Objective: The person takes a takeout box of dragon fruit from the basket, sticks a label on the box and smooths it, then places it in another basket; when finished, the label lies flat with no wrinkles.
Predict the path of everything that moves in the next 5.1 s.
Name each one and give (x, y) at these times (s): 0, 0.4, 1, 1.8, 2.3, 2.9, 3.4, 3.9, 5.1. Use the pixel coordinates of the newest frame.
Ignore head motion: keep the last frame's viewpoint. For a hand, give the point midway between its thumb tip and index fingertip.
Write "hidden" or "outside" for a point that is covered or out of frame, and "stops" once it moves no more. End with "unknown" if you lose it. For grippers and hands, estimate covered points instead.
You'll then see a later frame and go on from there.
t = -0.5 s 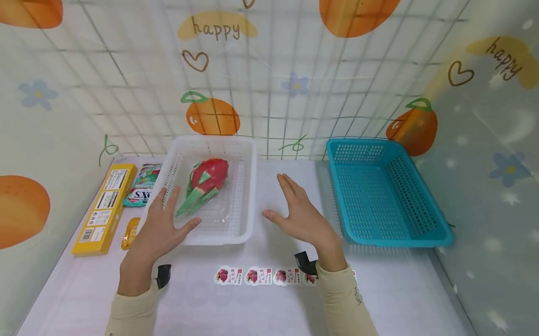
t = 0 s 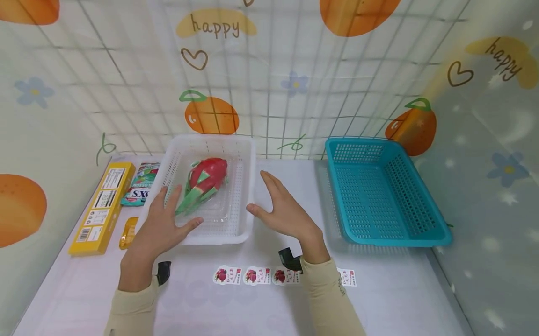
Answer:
right hand: (253, 188) (235, 184) (219, 175) (211, 176) (210, 176) (210, 181) (213, 183) (212, 182) (209, 178)

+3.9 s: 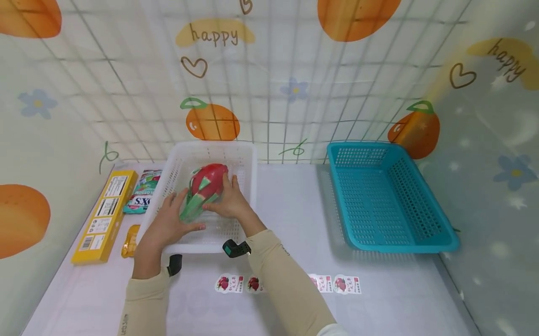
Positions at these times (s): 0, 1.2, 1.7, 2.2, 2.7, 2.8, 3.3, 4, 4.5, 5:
clear takeout box of dragon fruit: (205, 189) (202, 186) (201, 183) (204, 181) (210, 181) (215, 181) (232, 181) (265, 184) (280, 187) (289, 188)
left hand: (195, 206) (190, 201) (188, 198) (190, 197) (198, 198) (201, 197) (219, 200) (255, 203) (270, 207) (279, 209)
right hand: (213, 188) (210, 184) (210, 181) (212, 180) (221, 178) (224, 178) (242, 180) (277, 182) (292, 186) (300, 187)

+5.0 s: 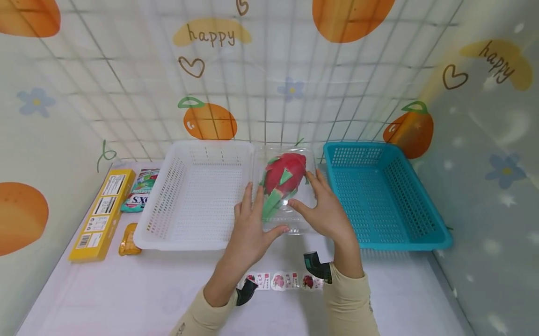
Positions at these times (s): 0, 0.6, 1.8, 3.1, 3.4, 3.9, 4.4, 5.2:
clear takeout box of dragon fruit: (285, 187) (289, 189) (292, 195) stops
left hand: (274, 207) (279, 210) (282, 215) (281, 214) (281, 215) (280, 216) (268, 227) (251, 259)
right hand: (295, 186) (300, 187) (303, 189) (301, 192) (301, 192) (301, 192) (300, 200) (313, 232)

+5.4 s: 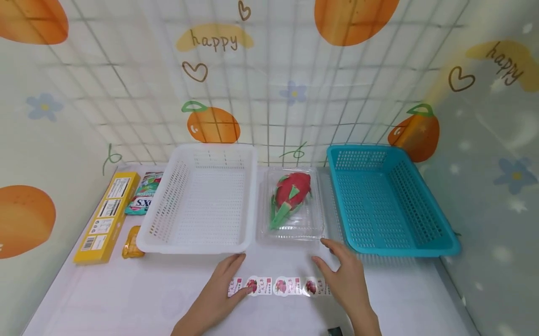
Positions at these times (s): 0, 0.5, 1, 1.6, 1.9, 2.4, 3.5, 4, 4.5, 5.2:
strip of dragon fruit labels: (287, 287) (287, 287) (287, 287) (287, 287) (288, 285) (286, 281) (296, 269) (290, 269) (285, 265) (281, 266)
single dragon fruit label: (234, 286) (234, 286) (234, 286) (234, 286) (230, 289) (238, 272) (279, 242) (279, 226) (282, 214) (279, 206)
left hand: (247, 271) (229, 283) (224, 283) (227, 286) (227, 285) (231, 260) (265, 222) (268, 224) (276, 230) (279, 220)
right hand: (315, 249) (325, 277) (335, 281) (333, 284) (332, 284) (328, 284) (280, 240) (279, 233) (283, 223) (288, 221)

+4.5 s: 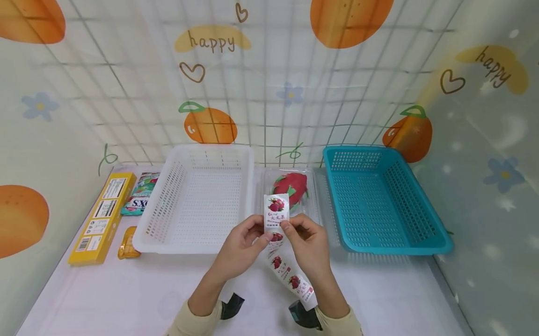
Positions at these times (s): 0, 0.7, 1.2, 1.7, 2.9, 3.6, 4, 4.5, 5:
left hand: (272, 229) (275, 220) (278, 222) (281, 225) (278, 221) (280, 223) (280, 226) (281, 232) (278, 247)
right hand: (279, 223) (284, 221) (280, 223) (283, 223) (284, 221) (282, 225) (286, 226) (291, 227) (292, 233)

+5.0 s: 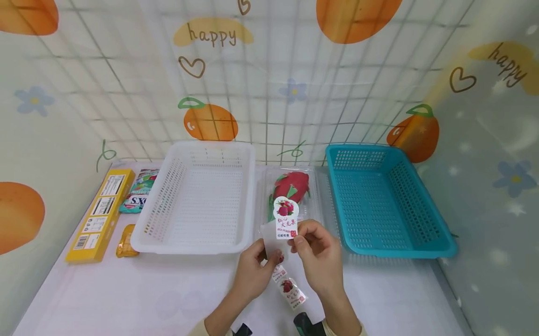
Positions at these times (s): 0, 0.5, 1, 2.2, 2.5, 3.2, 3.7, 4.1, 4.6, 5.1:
strip of dragon fruit labels: (280, 273) (279, 271) (264, 264) (264, 276) stops
single dragon fruit label: (286, 218) (285, 231) (283, 230) (289, 240) (285, 229) (272, 219) (284, 224) (287, 225) (288, 219) (291, 202)
left hand: (278, 248) (263, 272) (218, 296) (265, 249) (273, 236) (262, 214) (274, 220) (278, 219) (281, 213) (283, 199)
right hand: (294, 236) (294, 235) (291, 235) (286, 230) (287, 230) (275, 233) (289, 220) (292, 220) (294, 213) (296, 198)

